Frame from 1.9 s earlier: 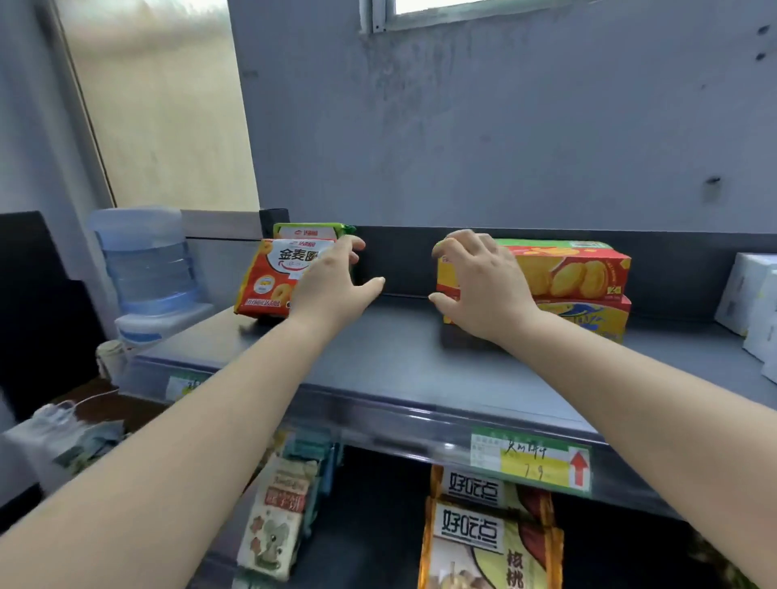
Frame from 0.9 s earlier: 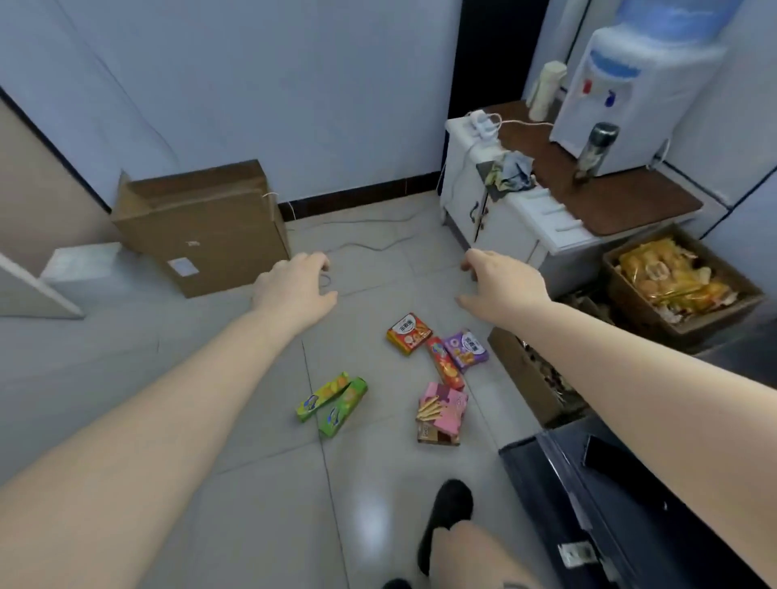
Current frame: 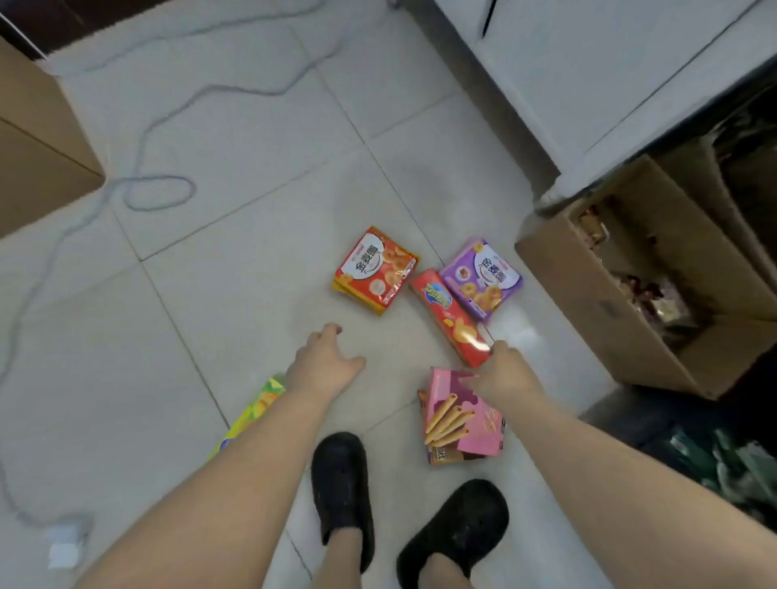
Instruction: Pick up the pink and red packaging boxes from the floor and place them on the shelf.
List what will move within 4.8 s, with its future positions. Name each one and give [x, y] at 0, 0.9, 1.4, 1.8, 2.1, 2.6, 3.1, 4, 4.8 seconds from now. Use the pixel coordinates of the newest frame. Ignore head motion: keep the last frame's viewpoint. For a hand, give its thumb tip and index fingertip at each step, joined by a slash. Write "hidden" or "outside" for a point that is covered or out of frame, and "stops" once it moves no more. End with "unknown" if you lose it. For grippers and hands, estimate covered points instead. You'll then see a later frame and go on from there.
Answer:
pink egg roll box: [464, 414] [380, 351] [386, 340] [390, 201] hidden hidden hidden hidden hidden
red and yellow Zecheese biscuit box: [452, 319] [445, 315] [452, 329] [539, 178] hidden hidden hidden hidden hidden
left hand: [362, 358]/[339, 330] [363, 353]/[346, 346] [360, 338]/[344, 330] [326, 192]/[287, 168] unknown
right hand: [454, 382]/[488, 355] [443, 343]/[465, 326] [449, 342]/[470, 325] [550, 202]/[588, 166] unknown

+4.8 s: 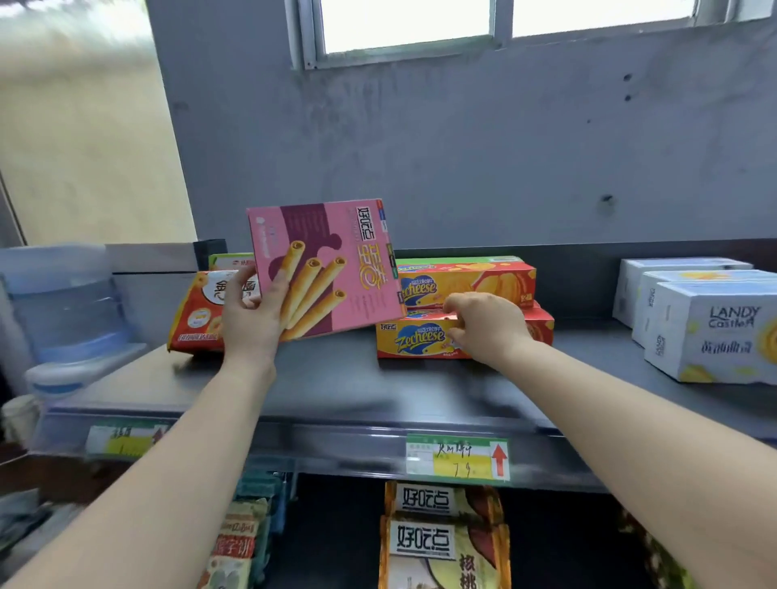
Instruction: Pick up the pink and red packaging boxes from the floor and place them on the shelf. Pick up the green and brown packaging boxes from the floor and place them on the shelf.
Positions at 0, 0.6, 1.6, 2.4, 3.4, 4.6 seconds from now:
pink egg roll box: [327, 268] [488, 197] outside outside hidden hidden
left hand: [289, 266]/[269, 254] [438, 220]/[387, 206] outside [640, 224]/[624, 196] outside outside
right hand: [447, 320]/[443, 301] [509, 248]/[508, 249] outside [694, 232]/[681, 211] outside outside

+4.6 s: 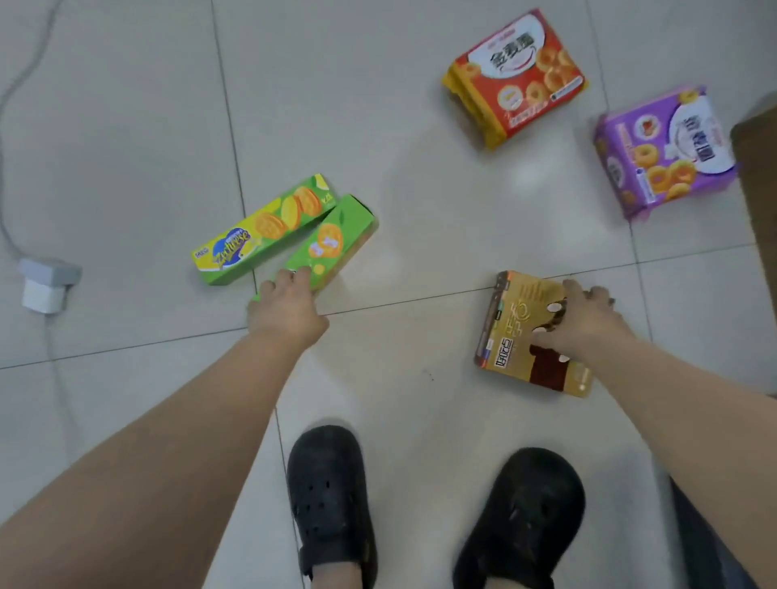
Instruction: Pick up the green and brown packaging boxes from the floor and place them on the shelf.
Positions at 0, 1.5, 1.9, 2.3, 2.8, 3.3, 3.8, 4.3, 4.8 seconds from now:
green Zecheese biscuit box: [318, 255] [382, 368] [387, 323] [385, 295] hidden hidden hidden hidden hidden
brown egg roll box: [538, 333] [476, 401] [462, 346] [469, 320] hidden hidden hidden hidden hidden
left hand: [322, 319]/[302, 271] [406, 413]/[361, 387] [409, 367]/[367, 340] [396, 352]/[356, 308] unknown
right hand: [522, 340]/[563, 290] [468, 384]/[503, 363] [465, 335]/[491, 339] [486, 331]/[508, 309] unknown

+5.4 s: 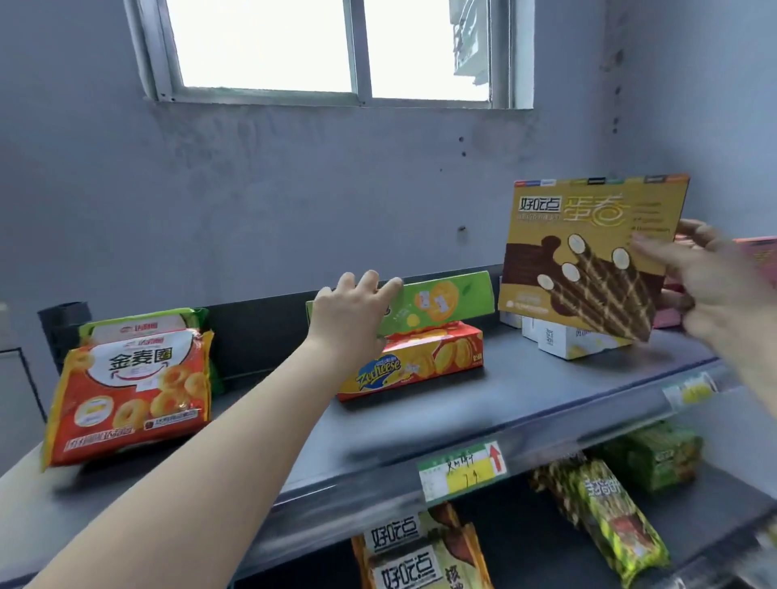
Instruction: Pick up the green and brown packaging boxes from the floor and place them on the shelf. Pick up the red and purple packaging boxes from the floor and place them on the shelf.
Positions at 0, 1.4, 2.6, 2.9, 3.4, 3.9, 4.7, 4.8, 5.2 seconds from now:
brown egg roll box: [590, 256] [757, 271] hidden hidden hidden hidden hidden hidden hidden
left hand: [380, 328]/[397, 271] [744, 266]/[699, 248] [483, 346]/[447, 306] outside unknown
right hand: [623, 223]/[653, 217] outside [525, 355]/[493, 320] outside/[166, 573] unknown

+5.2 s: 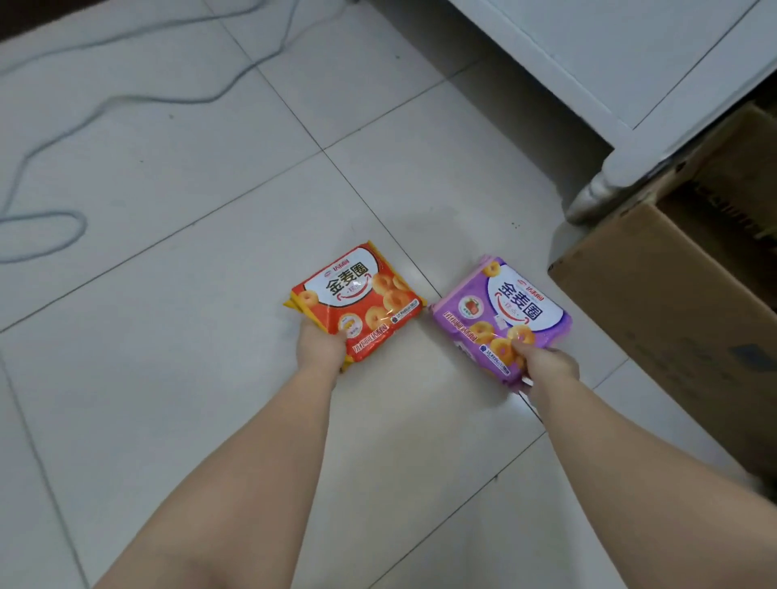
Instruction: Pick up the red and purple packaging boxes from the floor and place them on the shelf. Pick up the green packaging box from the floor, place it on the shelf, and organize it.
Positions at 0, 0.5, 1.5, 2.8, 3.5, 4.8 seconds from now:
red ring biscuit pack: [356, 304] [199, 137] hidden hidden hidden hidden
purple ring biscuit pack: [501, 319] [614, 251] hidden hidden hidden hidden
left hand: [348, 326]/[334, 315] outside unknown
right hand: [502, 340]/[518, 350] outside unknown

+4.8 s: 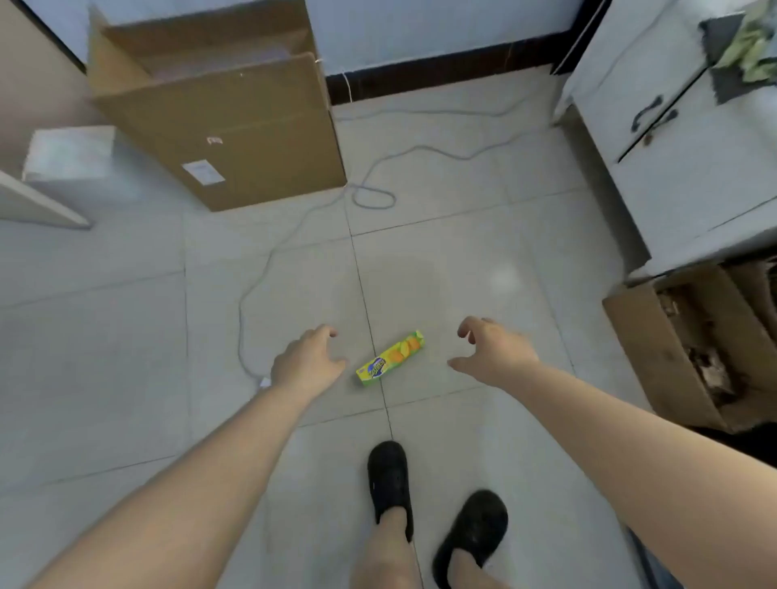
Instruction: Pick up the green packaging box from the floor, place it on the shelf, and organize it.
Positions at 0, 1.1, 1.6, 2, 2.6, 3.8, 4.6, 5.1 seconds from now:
yellow-green Zecheese biscuit box: [390, 357] [394, 343] [442, 165] outside hidden hidden hidden hidden
left hand: [344, 358]/[334, 332] [375, 351]/[373, 333] [396, 175]/[398, 127] unknown
right hand: [450, 361]/[459, 335] [420, 341]/[413, 325] [497, 177]/[497, 131] unknown

